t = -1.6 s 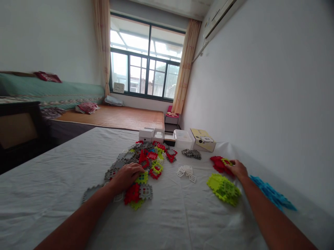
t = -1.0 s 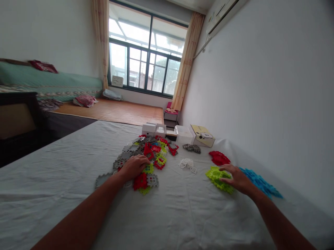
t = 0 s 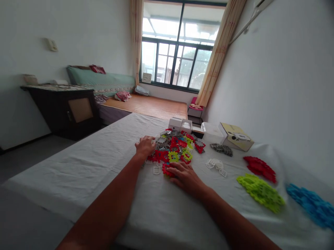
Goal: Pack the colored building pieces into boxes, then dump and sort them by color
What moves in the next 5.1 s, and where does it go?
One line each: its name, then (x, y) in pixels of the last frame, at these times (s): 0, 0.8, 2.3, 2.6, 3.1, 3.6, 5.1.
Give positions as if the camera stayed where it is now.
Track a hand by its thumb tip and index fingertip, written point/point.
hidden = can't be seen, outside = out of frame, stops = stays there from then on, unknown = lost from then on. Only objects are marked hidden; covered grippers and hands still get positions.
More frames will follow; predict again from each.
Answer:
gray window tile: (184, 171) (193, 170) hidden hidden hidden hidden hidden
red toothed frame: (186, 158) (186, 158) (272, 171) hidden hidden hidden hidden
lime green gear piece: (187, 156) (187, 156) (187, 156) (187, 156) (190, 157) (259, 181) hidden
small gray window piece: hidden hidden (189, 166) (189, 166) (189, 166) (189, 166) (228, 143)
left hand: (155, 142)/(156, 140) (153, 146)/(149, 143) (156, 144)/(158, 142) stops
right hand: (172, 181)/(168, 170) (199, 157)/(196, 158) (277, 158)/(272, 160) (231, 149)/(229, 147) (193, 160)/(191, 151) (257, 176)/(258, 171) (222, 140)/(221, 138)

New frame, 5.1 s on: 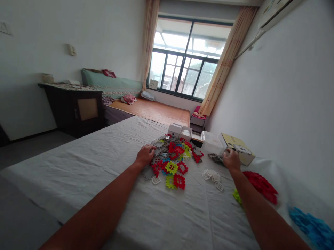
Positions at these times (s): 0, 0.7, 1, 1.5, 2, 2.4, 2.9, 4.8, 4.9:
lime green window tile: (172, 167) (184, 157) (238, 182) hidden hidden hidden hidden hidden hidden
red square frame: (179, 181) (179, 181) (179, 181) (179, 181) (205, 176) (268, 181) hidden hidden hidden
right hand: (220, 151)/(219, 149) (187, 162)/(184, 160) (243, 178)/(241, 179) (194, 186)/(191, 179) (209, 176)/(205, 174) (274, 177)/(273, 177) (198, 171)/(195, 166) (237, 165)/(237, 163) (216, 167)/(214, 163)

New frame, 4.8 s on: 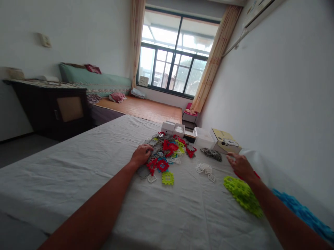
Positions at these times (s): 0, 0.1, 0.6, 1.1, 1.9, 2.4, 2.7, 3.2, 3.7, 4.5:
red square frame: (162, 165) (162, 165) (165, 165) (220, 157) hidden hidden hidden hidden hidden hidden
small white window insert: (177, 161) (177, 161) (177, 161) (177, 161) (177, 161) (177, 168) (202, 165) hidden hidden hidden
right hand: (226, 157)/(226, 155) (208, 160)/(206, 157) (164, 168)/(161, 164) (226, 157)/(223, 155) (184, 166)/(182, 161) (183, 167)/(179, 165) (203, 159)/(202, 160) (175, 169)/(171, 163) (185, 162)/(181, 159) (179, 172)/(176, 170)

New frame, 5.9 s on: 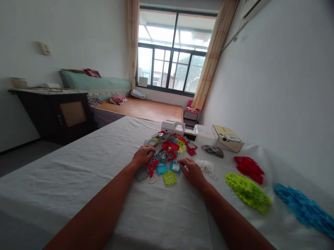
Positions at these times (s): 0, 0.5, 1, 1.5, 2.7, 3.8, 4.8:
right hand: (180, 166)/(177, 163) (175, 172)/(172, 170) (197, 160)/(195, 155) (178, 169)/(173, 170) (181, 163)/(179, 165) (181, 174)/(179, 163) (239, 175)/(236, 169)

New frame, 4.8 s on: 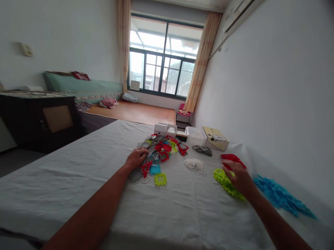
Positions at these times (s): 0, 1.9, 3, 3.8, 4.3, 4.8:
heap of mixed building pieces: (161, 151) (161, 151) (164, 151) (158, 155) (157, 159) (157, 163)
left hand: (145, 154)/(149, 154) (144, 155)/(148, 155) (153, 156)/(152, 149) (141, 147)/(143, 150) (141, 147)/(143, 147) (144, 147)/(145, 147)
right hand: (224, 170)/(221, 164) (218, 171)/(218, 166) (175, 171)/(170, 171) (167, 176)/(165, 170) (166, 150)/(168, 148) (175, 137)/(177, 140)

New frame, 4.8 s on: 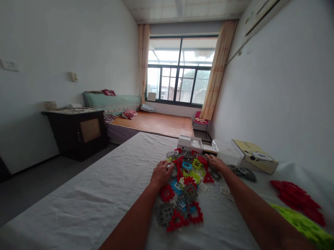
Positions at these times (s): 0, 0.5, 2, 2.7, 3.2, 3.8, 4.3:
heap of mixed building pieces: (185, 184) (185, 188) (181, 196) (184, 192) stops
gray gear piece: hidden hidden (189, 195) (193, 193) (228, 167) hidden hidden
right hand: (205, 153)/(206, 156) (194, 163)/(193, 163) (201, 190)/(196, 188) (198, 190)/(197, 188) (227, 167)/(226, 165) (211, 175)/(206, 169) (214, 174)/(212, 173)

